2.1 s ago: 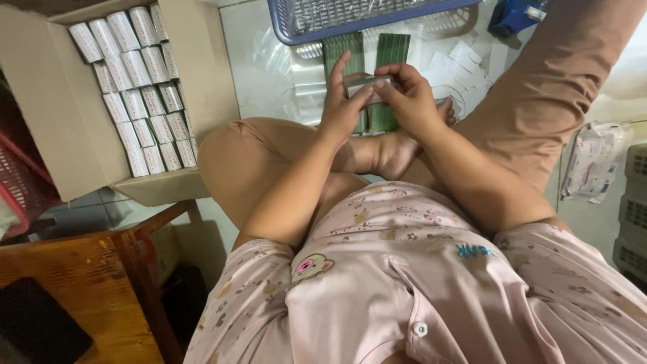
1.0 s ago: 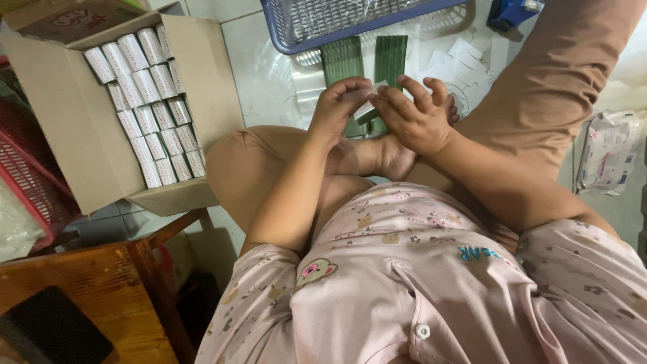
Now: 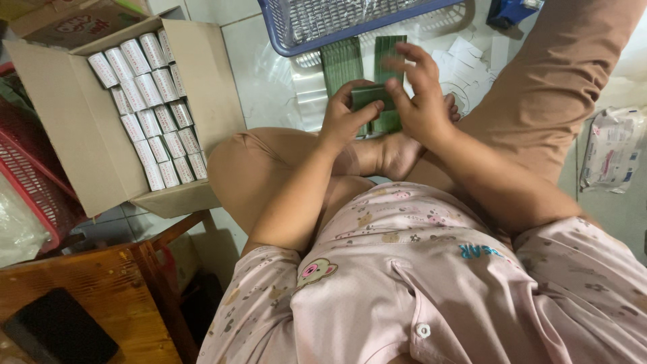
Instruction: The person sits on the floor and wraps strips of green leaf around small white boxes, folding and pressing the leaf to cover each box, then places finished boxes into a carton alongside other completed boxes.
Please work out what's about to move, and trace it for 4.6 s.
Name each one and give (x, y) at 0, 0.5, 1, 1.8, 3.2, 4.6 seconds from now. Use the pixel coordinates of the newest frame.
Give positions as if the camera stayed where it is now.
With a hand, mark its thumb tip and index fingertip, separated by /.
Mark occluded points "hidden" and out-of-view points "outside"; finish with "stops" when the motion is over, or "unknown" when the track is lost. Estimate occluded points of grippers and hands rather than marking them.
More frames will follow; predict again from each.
leaf-wrapped packet with white label: (372, 97) (357, 97) (346, 69) (367, 27) (348, 33) (378, 54)
left hand: (378, 106)/(374, 87) (363, 104)/(358, 85) (353, 68)/(348, 49) (371, 14)/(364, 2) (331, 30)/outside (365, 73)/outside

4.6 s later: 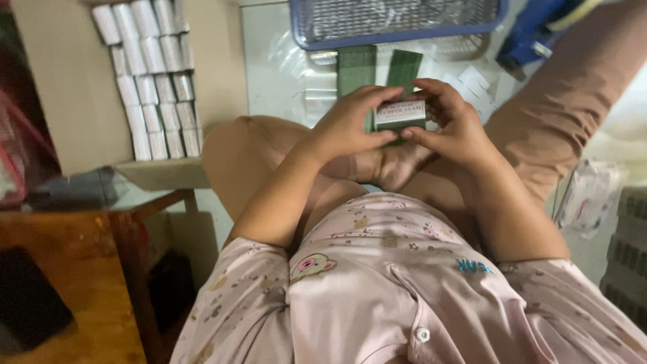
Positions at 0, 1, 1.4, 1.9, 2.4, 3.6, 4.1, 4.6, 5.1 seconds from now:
leaf-wrapped packet with white label: (399, 112) (3, 6) (57, 61) stops
green leaf strip: (402, 77) (402, 77) (402, 77) (345, 95) (318, 90) (244, 86) stops
white rice lump: hidden hidden hidden hidden hidden hidden hidden outside (299, 46)
translucent white wrapping sheet: hidden hidden hidden hidden (344, 115) (350, 75) (325, 5) outside (305, 7)
left hand: (393, 137)/(403, 87) outside (17, 16)/outside (324, 129)/(326, 94) (300, 112)/(291, 74) (315, 71)/(315, 79) (310, 80)/(293, 26) (305, 75)/(287, 20) (287, 49)/(293, 40)
right hand: (405, 134)/(415, 80) (275, 30)/outside (334, 73)/(359, 62) (345, 89)/(356, 73) (357, 96)/(368, 73) (366, 57)/(354, 56) unknown

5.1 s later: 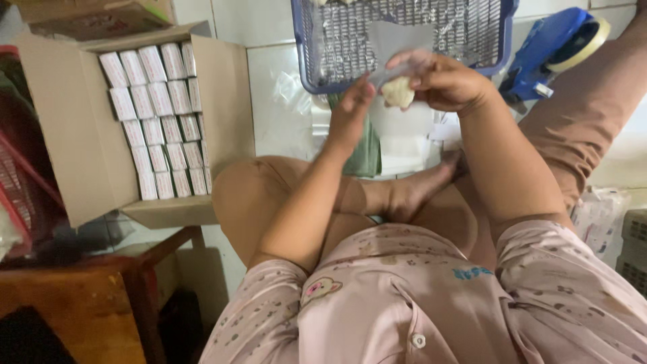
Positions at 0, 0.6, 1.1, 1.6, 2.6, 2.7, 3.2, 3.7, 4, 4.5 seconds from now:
white rice lump: (397, 92) (397, 153) (406, 151) (398, 135) (414, 157) (413, 156) (413, 164) (396, 153) (399, 150) (418, 147)
translucent white wrapping sheet: (400, 53) (393, 127) (395, 152) (397, 151) (414, 148) (414, 147) (419, 159) (396, 152) (399, 149) (419, 146)
left hand: (372, 92)/(370, 80) (368, 125)/(390, 106) (376, 130)/(396, 116) (390, 142)/(396, 113) (405, 151)/(411, 136) (412, 161)/(411, 139) (419, 167)/(412, 146) (387, 145)/(397, 133) (383, 138)/(393, 135) (361, 125)/(344, 116)
right hand: (416, 86)/(392, 67) (401, 161)/(444, 103) (406, 166)/(409, 137) (441, 160)/(442, 124) (440, 139)/(441, 137) (437, 139)/(440, 139) (422, 144)/(420, 137) (417, 167)/(411, 160) (416, 171)/(415, 155) (424, 150)/(422, 142)

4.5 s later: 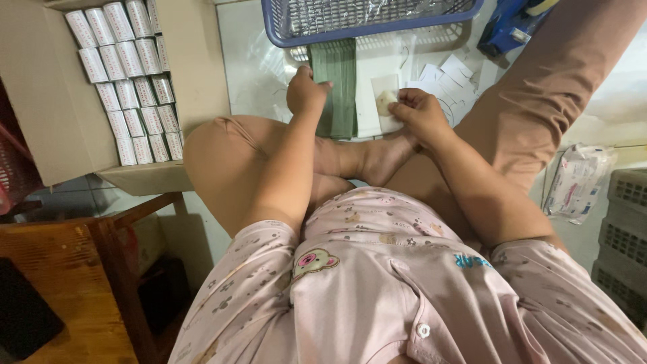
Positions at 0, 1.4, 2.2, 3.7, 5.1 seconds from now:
green leaf strip: (340, 89) (366, 107) (382, 100) (373, 92) (387, 95)
white rice lump: (386, 102) (366, 95) hidden hidden hidden
translucent white wrapping sheet: (387, 101) (366, 95) hidden hidden hidden
left hand: (331, 83)/(314, 74) (361, 97)/(367, 86) (372, 107)/(379, 100) (370, 104)/(365, 80) (294, 101)/(295, 99)
right hand: (392, 105)/(391, 97) (376, 118)/(347, 117) (388, 101)/(394, 84) (382, 97)/(383, 76) (392, 96)/(388, 87)

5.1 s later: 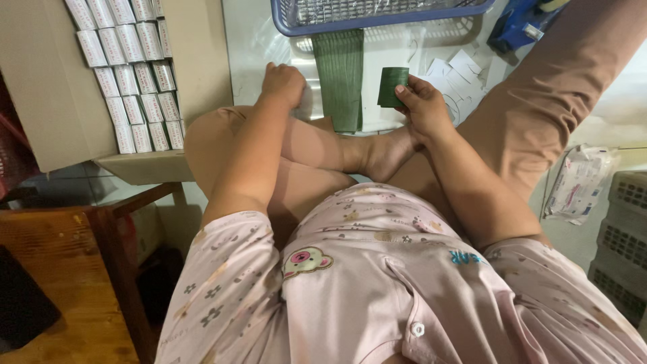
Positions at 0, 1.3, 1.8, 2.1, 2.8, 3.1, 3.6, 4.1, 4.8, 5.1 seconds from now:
green leaf strip: (393, 87) (380, 89) (377, 95) (366, 96) (347, 82) (349, 81) (358, 81) (357, 79) (361, 84) (363, 84)
white label with red print: hidden hidden hidden hidden (437, 78) (427, 78) (383, 75) (392, 70) (380, 79) (388, 74)
clear plastic wrapper: (305, 89) (377, 90) (379, 95) (368, 96) (350, 83) (359, 78) (360, 81) (358, 79) (362, 84) (365, 83)
left hand: (298, 90)/(298, 88) (378, 83)/(369, 75) (376, 100)/(379, 81) (369, 102)/(370, 85) (347, 82)/(329, 61) (349, 83)/(331, 62) (359, 82)/(345, 55) (355, 79)/(339, 54) (364, 86)/(349, 52) (360, 87)/(347, 52)
right hand: (399, 88)/(395, 78) (395, 91)/(390, 79) (390, 97)/(384, 85) (379, 97)/(378, 89) (427, 96)/(428, 81) (421, 85)/(432, 84) (390, 73)/(392, 71) (400, 70)/(407, 66) (387, 78)/(392, 76) (396, 70)/(399, 70)

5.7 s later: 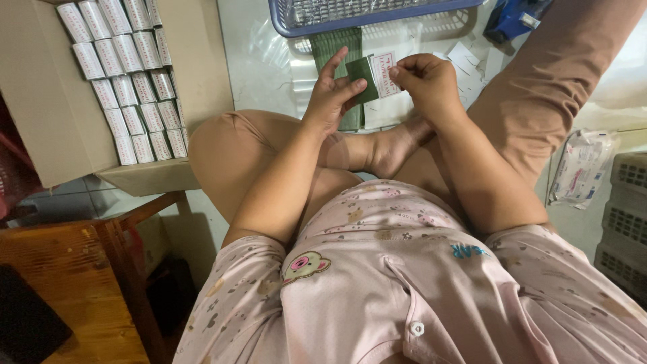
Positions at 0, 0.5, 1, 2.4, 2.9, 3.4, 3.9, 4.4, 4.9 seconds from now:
green leaf strip: (361, 80) (359, 80) (364, 79) (366, 102) (368, 107) (373, 99) (365, 92) (365, 85) (355, 80)
white label with red print: (384, 75) (370, 79) (364, 81) (364, 98) (366, 102) hidden hidden hidden hidden
clear plastic wrapper: (365, 79) (363, 80) (364, 79) (366, 102) (368, 107) (373, 99) (365, 92) (365, 85) (355, 80)
left hand: (361, 83)/(345, 50) (363, 83)/(346, 48) (363, 84)/(344, 49) (365, 95)/(365, 82) (364, 92)/(366, 89) (363, 88)/(374, 88) (374, 97)/(366, 82) (363, 90)/(357, 77) (352, 85)/(346, 70)
right hand: (394, 70)/(397, 68) (386, 74)/(387, 68) (379, 78)/(381, 72) (377, 97)/(379, 88) (376, 123)/(373, 103) (383, 109)/(380, 88) (373, 110)/(379, 73) (512, 5)/(534, 1) outside

